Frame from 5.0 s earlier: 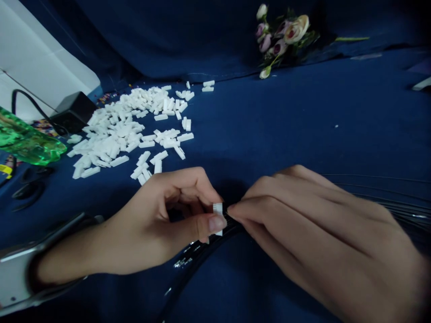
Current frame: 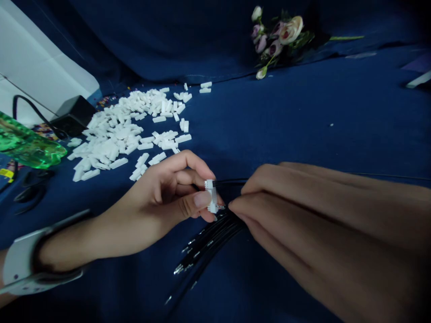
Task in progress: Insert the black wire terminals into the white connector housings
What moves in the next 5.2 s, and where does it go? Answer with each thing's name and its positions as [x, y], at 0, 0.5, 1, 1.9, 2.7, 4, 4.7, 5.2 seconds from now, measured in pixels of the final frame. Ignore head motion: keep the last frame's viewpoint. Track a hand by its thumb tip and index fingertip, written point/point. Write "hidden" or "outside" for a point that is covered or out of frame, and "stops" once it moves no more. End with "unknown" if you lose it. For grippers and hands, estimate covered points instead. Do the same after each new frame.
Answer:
white connector housing: [211, 196] [213, 196] [214, 199] [212, 187] [206, 183] [204, 188] stops
black wire with metal terminal: [232, 181] [232, 183] [230, 187] [227, 176] [253, 146] [249, 156] [243, 153] [247, 152]
black wire with metal terminal: hidden [224, 207] [221, 211] [218, 198] hidden hidden hidden hidden
black wire with metal terminal: hidden hidden hidden hidden hidden [221, 201] [227, 190] [226, 189]
left hand: [220, 192]/[215, 182] [222, 192]/[219, 182] [225, 200]/[211, 190] [222, 188]/[220, 161] [213, 179]/[213, 171] [211, 183]/[214, 179] [212, 189]/[212, 179] [214, 187]/[213, 179]

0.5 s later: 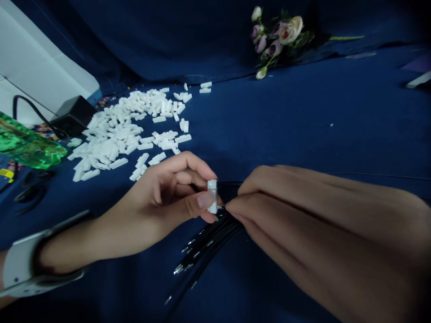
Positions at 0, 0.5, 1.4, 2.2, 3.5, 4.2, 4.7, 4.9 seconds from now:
white connector housing: [212, 196] [213, 199] [212, 187] [205, 183] [203, 188] stops
black wire with metal terminal: [231, 183] [229, 187] [226, 176] [252, 146] [248, 156] [242, 153] [246, 152] [247, 151]
black wire with metal terminal: [224, 207] [221, 211] [218, 198] hidden hidden hidden hidden hidden
black wire with metal terminal: hidden hidden hidden hidden [221, 201] [226, 190] stops
left hand: [221, 192]/[218, 182] [225, 200]/[210, 190] [221, 188]/[220, 161] [213, 179]/[212, 171] [211, 183]/[213, 179] [211, 189]/[211, 179] stops
right hand: [255, 206]/[237, 228] [239, 210]/[228, 220] [234, 201]/[225, 208] unknown

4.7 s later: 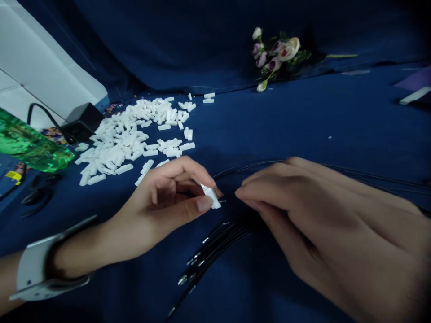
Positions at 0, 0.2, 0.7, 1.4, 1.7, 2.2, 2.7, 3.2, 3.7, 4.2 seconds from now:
white connector housing: [211, 196] [212, 196] [212, 197] [216, 205] [216, 208] [214, 210] [213, 207] [211, 202] [210, 198] [208, 196]
black wire with metal terminal: [231, 198] [231, 199] [231, 200] [229, 207] [230, 210] [229, 215] [223, 209] hidden hidden hidden
black wire with metal terminal: hidden hidden hidden [192, 292] [192, 292] [192, 292] [192, 292] [192, 292] [198, 259] [203, 250]
left hand: [219, 196]/[219, 189] [218, 198]/[218, 190] [216, 195]/[218, 187] [224, 204]/[222, 201] [224, 206]/[224, 202] [224, 208]/[224, 205] [220, 206]/[219, 200] [217, 200]/[220, 197] [217, 197]/[220, 192] [212, 193]/[220, 188]
right hand: [255, 207]/[238, 205] [252, 207]/[235, 200] [250, 203]/[235, 197] [250, 212]/[234, 213] [252, 212]/[234, 217] [252, 212]/[237, 221] [246, 215]/[231, 215] [235, 266]/[224, 267] [252, 244]/[223, 244] [243, 233]/[228, 242]

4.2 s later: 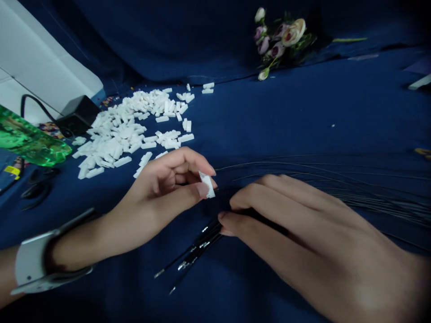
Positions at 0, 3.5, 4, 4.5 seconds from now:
white connector housing: [207, 185] [196, 173] stops
black wire with metal terminal: [202, 237] hidden hidden [237, 177]
left hand: [211, 182]/[219, 176] [203, 177]/[205, 162] [202, 178]/[203, 162] [205, 181]/[206, 165]

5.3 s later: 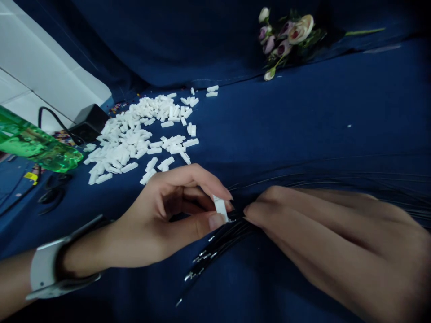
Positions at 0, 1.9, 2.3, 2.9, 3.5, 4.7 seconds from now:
white connector housing: [220, 209] [214, 184] [214, 187] [213, 195] [214, 197] [218, 206]
black wire with metal terminal: hidden hidden [242, 184] [241, 188] [241, 189] [235, 202]
left hand: [228, 216]/[234, 202] [225, 194]/[222, 173] [224, 188]/[226, 178] [227, 193]/[224, 183] [228, 195]/[225, 186] [234, 204]/[231, 199]

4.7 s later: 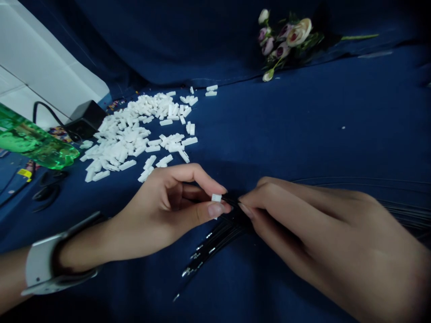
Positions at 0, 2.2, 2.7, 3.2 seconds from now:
white connector housing: [216, 203] [199, 172] [201, 172] [207, 178]
black wire with metal terminal: [232, 199] [243, 161] [246, 160] [247, 167]
left hand: [231, 202]/[229, 196] [209, 167]/[202, 161] [212, 168]/[204, 164] [216, 174]/[214, 166]

